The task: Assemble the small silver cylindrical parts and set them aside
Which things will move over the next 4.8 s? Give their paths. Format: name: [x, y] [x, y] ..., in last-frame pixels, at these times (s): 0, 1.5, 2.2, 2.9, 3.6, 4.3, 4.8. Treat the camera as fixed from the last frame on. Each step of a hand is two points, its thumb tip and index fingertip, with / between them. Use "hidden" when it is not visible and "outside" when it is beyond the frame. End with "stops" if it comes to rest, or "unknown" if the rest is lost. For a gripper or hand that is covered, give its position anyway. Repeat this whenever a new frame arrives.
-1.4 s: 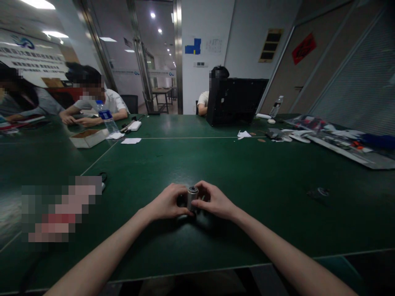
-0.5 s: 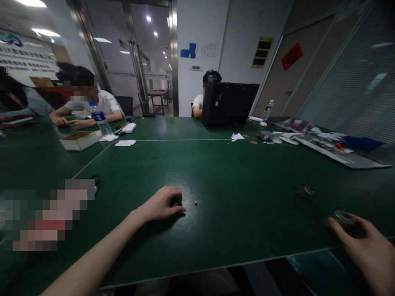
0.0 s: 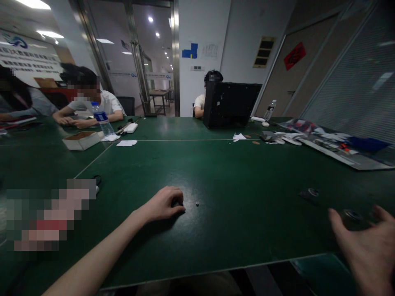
tiny silver pin: [197, 203] [185, 203] [185, 202] [186, 202] [186, 203] [185, 200] [186, 198]
left hand: [186, 210]/[182, 206] [184, 205]/[182, 203] [184, 203]/[182, 201] [184, 203]/[183, 201] [184, 203]/[183, 201] [184, 203]/[183, 202] [185, 200]/[184, 200]

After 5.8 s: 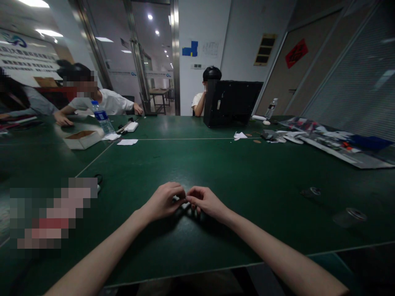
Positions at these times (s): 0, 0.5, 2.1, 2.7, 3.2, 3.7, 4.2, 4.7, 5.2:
small silver cylinder with slotted end: [312, 192] [312, 192] [312, 192] [312, 192] [312, 192] [305, 190] [211, 210] [192, 211] [189, 212]

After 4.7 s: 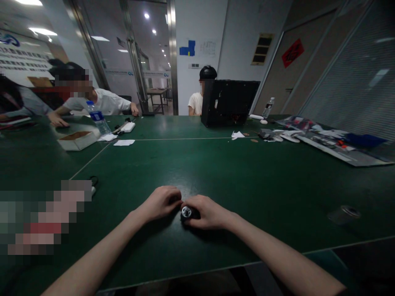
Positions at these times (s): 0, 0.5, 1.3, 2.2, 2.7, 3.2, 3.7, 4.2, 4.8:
small silver cylinder with slotted end: [187, 213] [184, 213] [185, 206] [184, 209] [186, 210] [186, 207] [185, 204] stops
left hand: [180, 202]/[179, 205] [182, 199]/[180, 202] [181, 195]/[181, 201] [183, 202]/[179, 203] [177, 203]/[180, 205] [179, 210]/[183, 202] [185, 210]/[183, 205] [185, 207]/[184, 203] [185, 201]/[187, 201]
right hand: [187, 224]/[183, 214] [182, 228]/[183, 215] [184, 221]/[183, 203] [187, 218]/[182, 205] [188, 217]/[182, 208] [186, 216]/[183, 202] [185, 214]/[183, 197] [186, 214]/[181, 197] [187, 213]/[182, 192]

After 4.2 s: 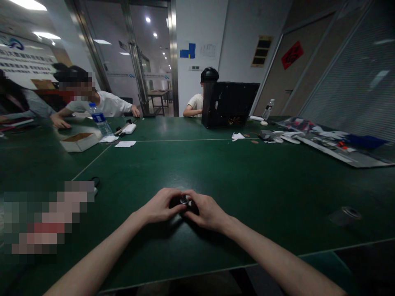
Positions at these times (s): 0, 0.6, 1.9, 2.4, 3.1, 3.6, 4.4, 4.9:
left hand: [186, 207]/[186, 204] [186, 202]/[188, 201] [187, 206]/[193, 196] [188, 206]/[191, 197] [187, 203]/[190, 196] [186, 205]/[188, 192] [188, 209]/[190, 201] [186, 209]/[191, 198]

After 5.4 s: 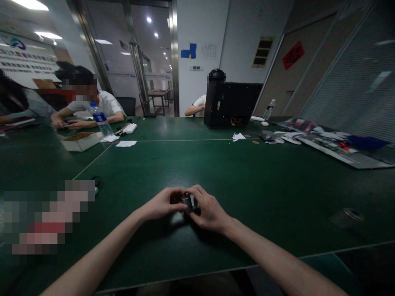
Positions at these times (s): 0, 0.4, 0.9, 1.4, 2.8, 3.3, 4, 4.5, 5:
left hand: [188, 209]/[190, 200] [187, 209]/[192, 195] [187, 209]/[192, 194] [189, 205]/[191, 198] [186, 197]/[188, 190] [187, 195]/[189, 189] [187, 202]/[187, 186] [187, 210]/[189, 186] [186, 210]/[190, 187]

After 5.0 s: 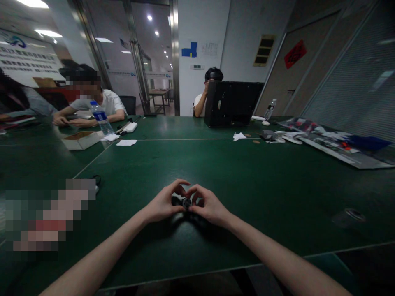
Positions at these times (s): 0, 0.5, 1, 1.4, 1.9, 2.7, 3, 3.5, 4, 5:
small silver cylinder with slotted end: [186, 204] [186, 204] [186, 205] [185, 206] [186, 206] [186, 204] [186, 204] [187, 204] [187, 204] [227, 189]
tiny silver pin: hidden hidden hidden hidden [191, 197] [198, 205] stops
left hand: [187, 209]/[190, 186] [188, 210]/[190, 188] [188, 212]/[192, 193] [188, 214]/[189, 199] [188, 214]/[188, 202] [187, 212]/[189, 200] [187, 211]/[189, 200] [188, 213]/[187, 203] [188, 212]/[187, 204] [189, 217]/[187, 202]
right hand: [190, 210]/[188, 198] [187, 205]/[185, 199] [188, 205]/[186, 203] [188, 207]/[186, 205] [192, 199]/[191, 198] [206, 207]/[200, 197] [205, 199]/[203, 192] [189, 210]/[188, 201] [190, 210]/[189, 202] [228, 193]/[227, 187]

